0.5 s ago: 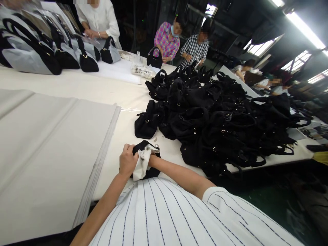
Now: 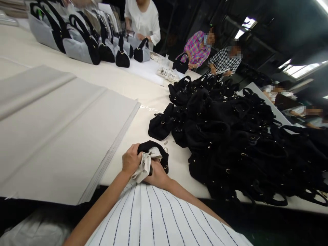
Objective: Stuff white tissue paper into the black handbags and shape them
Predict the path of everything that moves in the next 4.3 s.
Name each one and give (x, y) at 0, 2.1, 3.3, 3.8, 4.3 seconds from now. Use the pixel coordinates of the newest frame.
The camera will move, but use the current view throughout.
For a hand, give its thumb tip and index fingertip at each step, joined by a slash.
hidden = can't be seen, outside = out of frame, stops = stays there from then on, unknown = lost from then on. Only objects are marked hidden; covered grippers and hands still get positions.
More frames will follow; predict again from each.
black handbag with pale lining: (152, 159) (150, 162) (144, 163) stops
left hand: (141, 150)/(140, 144) (140, 161)/(140, 160) (137, 172)/(142, 165) (137, 171)/(140, 166) (136, 165)/(139, 164)
right hand: (142, 174)/(144, 161) (146, 170)/(144, 172) (144, 176)/(142, 179) unknown

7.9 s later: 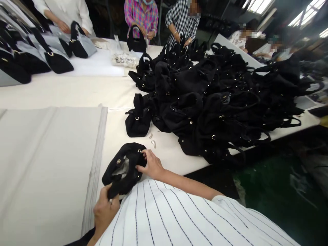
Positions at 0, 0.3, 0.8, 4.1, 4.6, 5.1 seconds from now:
black handbag with pale lining: (125, 168) (128, 166) (127, 161) (109, 155) stops
white tissue paper sheet: (49, 174) (49, 174) (49, 174) (61, 180) (52, 182) (70, 183)
left hand: (114, 190)/(112, 185) (126, 188)/(127, 181) (118, 161)/(111, 147) unknown
right hand: (138, 167)/(140, 154) (140, 157)/(140, 148) (136, 156)/(125, 151) (64, 153)/(74, 141) (61, 156)/(61, 152) (81, 146)/(81, 145)

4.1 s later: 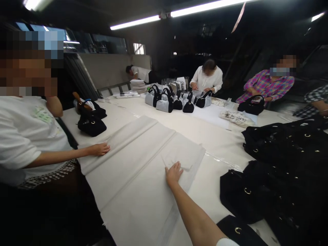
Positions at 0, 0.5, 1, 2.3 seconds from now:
white tissue paper sheet: (143, 178) (141, 174) (149, 190) (171, 184)
right hand: (168, 168)/(176, 163) (167, 169)/(167, 165) (187, 177)/(185, 175) (206, 191)/(207, 192)

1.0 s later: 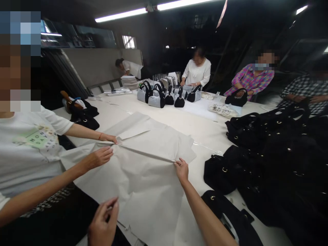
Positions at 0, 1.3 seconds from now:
white tissue paper sheet: (143, 178) (163, 168)
left hand: (118, 204)/(117, 200) (161, 150)/(160, 151)
right hand: (176, 163)/(174, 162) (191, 173)/(192, 174)

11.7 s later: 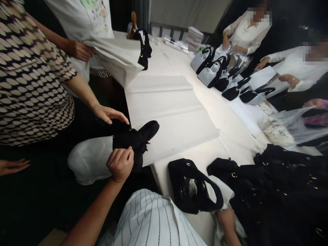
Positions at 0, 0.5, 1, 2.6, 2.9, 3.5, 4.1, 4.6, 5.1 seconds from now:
white tissue paper sheet: hidden hidden (229, 220) (243, 241) (244, 245) outside outside outside outside
black handbag: (134, 145) (138, 143) (150, 142) (179, 149) (177, 149) (173, 151) (170, 139) (181, 144) (205, 182)
left hand: (131, 151)/(133, 150) (129, 146)/(128, 145) (138, 146)/(135, 144) (154, 153)/(148, 161) (155, 151)/(149, 155) (162, 139)/(150, 134) (155, 130)/(144, 128) (173, 136)/(160, 130) (205, 165)/(192, 154)

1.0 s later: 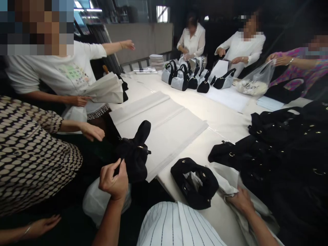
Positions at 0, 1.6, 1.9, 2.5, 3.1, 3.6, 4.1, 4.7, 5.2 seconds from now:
white tissue paper sheet: (238, 198) (252, 210) (254, 213) (256, 218) (258, 223) outside stops
black handbag: (133, 154) (145, 149) (147, 149) (148, 152) (149, 145) (156, 145) (179, 166) (177, 177) (186, 191)
left hand: (124, 161)/(121, 160) (124, 157)/(119, 163) (127, 156)/(122, 160) (130, 146)/(123, 147) (130, 143)/(123, 145) (142, 141)/(133, 142) (170, 152)/(160, 149) (168, 161)/(162, 157) (177, 177)/(173, 174)
right hand: (228, 194)/(234, 186) (232, 194)/(241, 180) (229, 193)/(235, 180) unknown

